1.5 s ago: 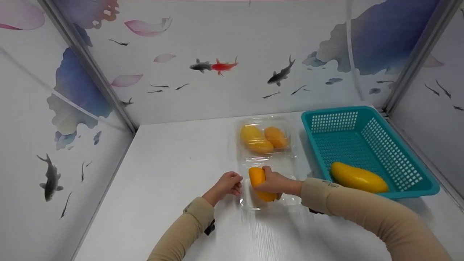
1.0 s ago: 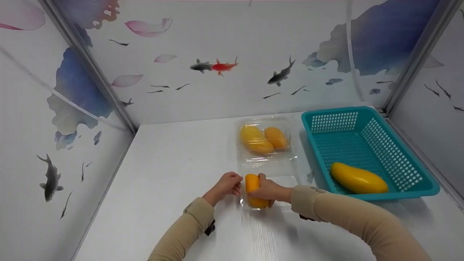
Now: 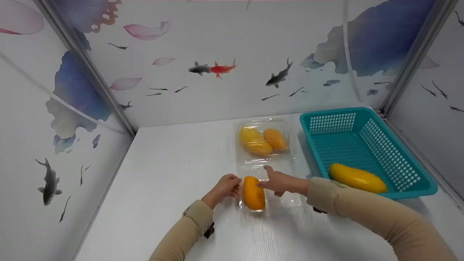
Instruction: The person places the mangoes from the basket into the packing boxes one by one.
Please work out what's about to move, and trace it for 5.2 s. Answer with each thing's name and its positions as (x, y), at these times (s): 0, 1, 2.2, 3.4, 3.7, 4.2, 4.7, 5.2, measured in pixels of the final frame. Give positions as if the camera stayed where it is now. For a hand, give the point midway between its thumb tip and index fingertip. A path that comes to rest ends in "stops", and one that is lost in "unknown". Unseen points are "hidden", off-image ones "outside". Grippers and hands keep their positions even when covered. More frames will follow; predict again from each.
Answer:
large yellow mango: (357, 179) (357, 179) (355, 181) (328, 154) (299, 160) (281, 177) (279, 185) (280, 189)
right hand: (265, 175) (344, 162) (344, 177) (319, 147) (292, 153) (274, 171) (272, 178) (274, 184)

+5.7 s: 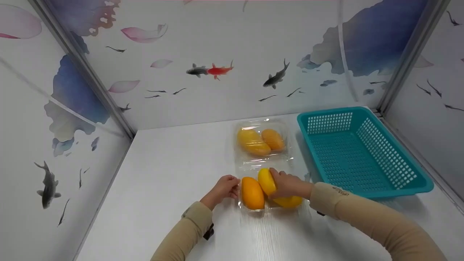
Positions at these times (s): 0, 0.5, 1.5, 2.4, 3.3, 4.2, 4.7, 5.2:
left hand: (243, 181) (244, 181) (243, 181) (241, 182) (240, 194) (247, 205) (245, 202) (245, 201)
right hand: (273, 182) (276, 141) (294, 130) (306, 138) (311, 175) (309, 193) (305, 195) (305, 197)

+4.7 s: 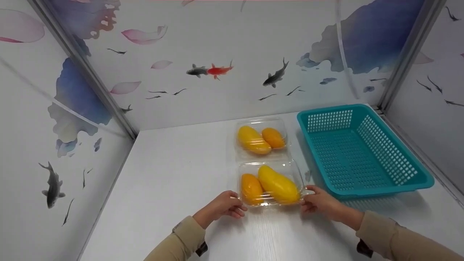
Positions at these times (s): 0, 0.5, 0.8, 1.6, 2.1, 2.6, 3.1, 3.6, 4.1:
small orange mango: (252, 189) (252, 189) (252, 189) (252, 189) (251, 188) (249, 183) (248, 181) (249, 177) hidden
large yellow mango: (278, 185) (278, 185) (278, 185) (278, 185) (278, 182) (276, 178) (274, 176) (274, 172) hidden
clear plastic clamshell box: (271, 185) (271, 184) (271, 184) (271, 184) (270, 182) (268, 177) (267, 175) (267, 172) hidden
left hand: (246, 200) (245, 199) (245, 199) (245, 199) (244, 198) (241, 193) (241, 189) (242, 186) unknown
right hand: (306, 193) (305, 194) (305, 194) (305, 195) (305, 189) (303, 183) stops

